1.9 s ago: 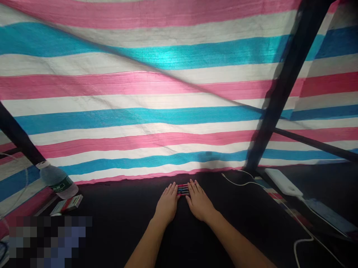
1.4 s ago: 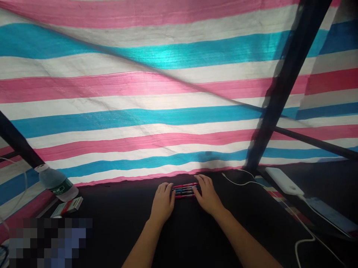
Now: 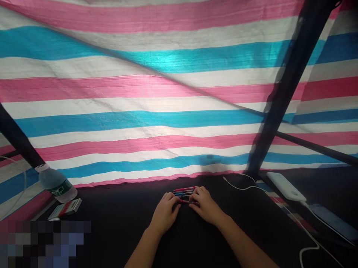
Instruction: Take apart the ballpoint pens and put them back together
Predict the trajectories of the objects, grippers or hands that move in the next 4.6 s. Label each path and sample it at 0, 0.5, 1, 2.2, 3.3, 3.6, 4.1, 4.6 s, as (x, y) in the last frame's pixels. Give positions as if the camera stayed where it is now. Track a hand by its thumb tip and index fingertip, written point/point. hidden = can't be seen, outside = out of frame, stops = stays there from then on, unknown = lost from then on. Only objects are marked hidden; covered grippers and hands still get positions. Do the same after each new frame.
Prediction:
left hand: (179, 205)/(183, 204) (179, 199)/(180, 198) (176, 197)/(177, 207) (181, 202)/(183, 201) (182, 204)/(186, 201) (178, 200)/(182, 197) (183, 196)/(182, 202) (187, 201)/(187, 204)
right hand: (191, 204)/(190, 203) (192, 193)/(194, 200) (193, 193)/(195, 198) (195, 192)/(197, 199) (193, 192)/(194, 198) (193, 191)/(195, 198) (191, 194)/(192, 199) (188, 202)/(190, 199)

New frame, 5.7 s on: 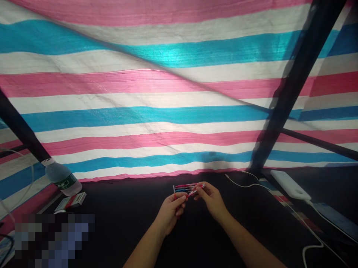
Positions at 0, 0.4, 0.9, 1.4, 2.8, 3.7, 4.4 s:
right hand: (197, 187)/(195, 188) (194, 191)/(194, 192) (196, 189)/(195, 190) (201, 185)/(199, 190) (197, 185)/(194, 191) (194, 189)/(195, 192) (189, 196)/(189, 199)

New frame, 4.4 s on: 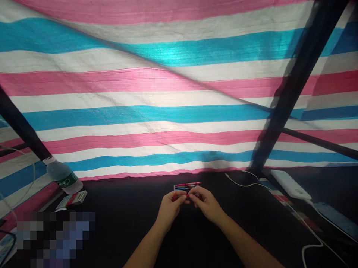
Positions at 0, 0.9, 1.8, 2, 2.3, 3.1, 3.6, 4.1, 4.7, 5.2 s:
red ballpoint pen: (187, 194) (188, 196) (188, 196) (187, 194) (187, 194) (184, 193) (186, 199) (187, 198) (173, 187) (184, 193)
left hand: (188, 195)/(187, 194) (187, 193)/(186, 197) (185, 192)/(184, 194) (183, 191)/(182, 192) (184, 192)/(183, 193) (180, 193)/(188, 191) (186, 201)/(184, 201) (188, 202)/(188, 199) (173, 188)/(172, 186) (182, 196)/(180, 187)
right hand: (189, 195)/(189, 198) (198, 185)/(193, 192) (191, 191)/(190, 197) (196, 187)/(193, 191) (192, 190)/(190, 193) (192, 193)/(197, 203) (189, 200)/(185, 204) (185, 205)/(185, 208) (187, 204)/(184, 203) (188, 199)/(186, 198)

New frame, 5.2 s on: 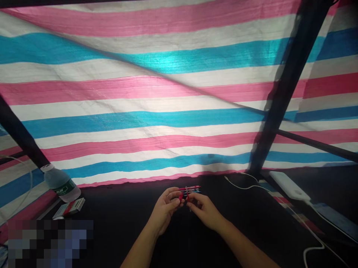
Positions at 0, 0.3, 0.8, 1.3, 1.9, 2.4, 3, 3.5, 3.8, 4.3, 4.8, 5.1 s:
red ballpoint pen: (183, 198) (182, 198) (179, 199) (166, 194) (169, 196) (177, 197) (179, 201) (182, 198) (184, 200) stops
left hand: (181, 201)/(179, 191) (176, 197)/(178, 194) (182, 198)/(182, 197) (171, 190)/(172, 189) (176, 193)/(177, 192) (179, 193)/(180, 194) (184, 199)/(180, 198) (177, 193)/(183, 195) (181, 199)/(185, 196) (182, 201)/(185, 199) (181, 202)/(187, 199) (183, 204)/(187, 201)
right hand: (187, 204)/(185, 203) (188, 206)/(186, 209) (187, 205)/(189, 213) (188, 201)/(187, 205) (188, 203)/(185, 204) (187, 203)/(187, 210) (186, 206)/(184, 209) (188, 202)/(184, 202) (187, 203)/(184, 206) (188, 204)/(186, 207) (187, 204)/(184, 206) (186, 203)/(184, 209)

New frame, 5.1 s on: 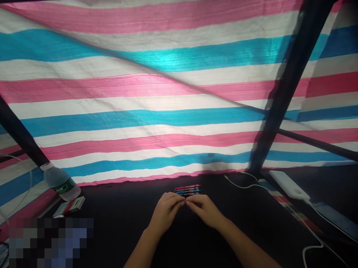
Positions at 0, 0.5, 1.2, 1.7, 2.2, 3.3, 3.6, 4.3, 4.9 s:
red ballpoint pen: (184, 201) (184, 201) (179, 197) (182, 199) (186, 202) (191, 204) (186, 194) (186, 201) (186, 200)
left hand: (183, 203)/(187, 200) (184, 203)/(186, 200) (175, 191)/(175, 190) (181, 197)/(183, 197) (185, 205)/(188, 204) (189, 206)/(193, 208) (181, 197)/(184, 197) (181, 201)/(185, 202) (182, 204)/(187, 202)
right hand: (186, 202)/(184, 207) (187, 202)/(185, 206) (188, 202)/(186, 206) (188, 201)/(186, 205) (188, 205)/(185, 208) (196, 192)/(190, 189) (193, 192)/(188, 191) (189, 203)/(186, 204) (189, 201)/(188, 202)

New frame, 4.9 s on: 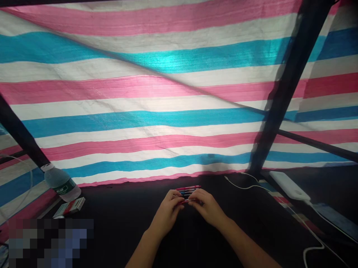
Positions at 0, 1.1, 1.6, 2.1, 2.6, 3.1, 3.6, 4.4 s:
red ballpoint pen: (186, 200) (187, 203) (187, 201) (186, 200) (186, 202) (186, 200) (188, 197) (199, 198)
left hand: (182, 205)/(187, 203) (184, 206)/(189, 203) (183, 204)/(188, 202) (181, 203)/(186, 200) (182, 204)/(186, 201) (182, 204)/(187, 200) (184, 204)/(188, 199) (189, 207)/(194, 207)
right hand: (189, 202)/(188, 203) (189, 199)/(193, 212) (188, 200)/(188, 201) (187, 204)/(185, 199) (187, 202)/(186, 202) (187, 198)/(189, 207) (189, 195)/(189, 198) (219, 179)/(221, 193)

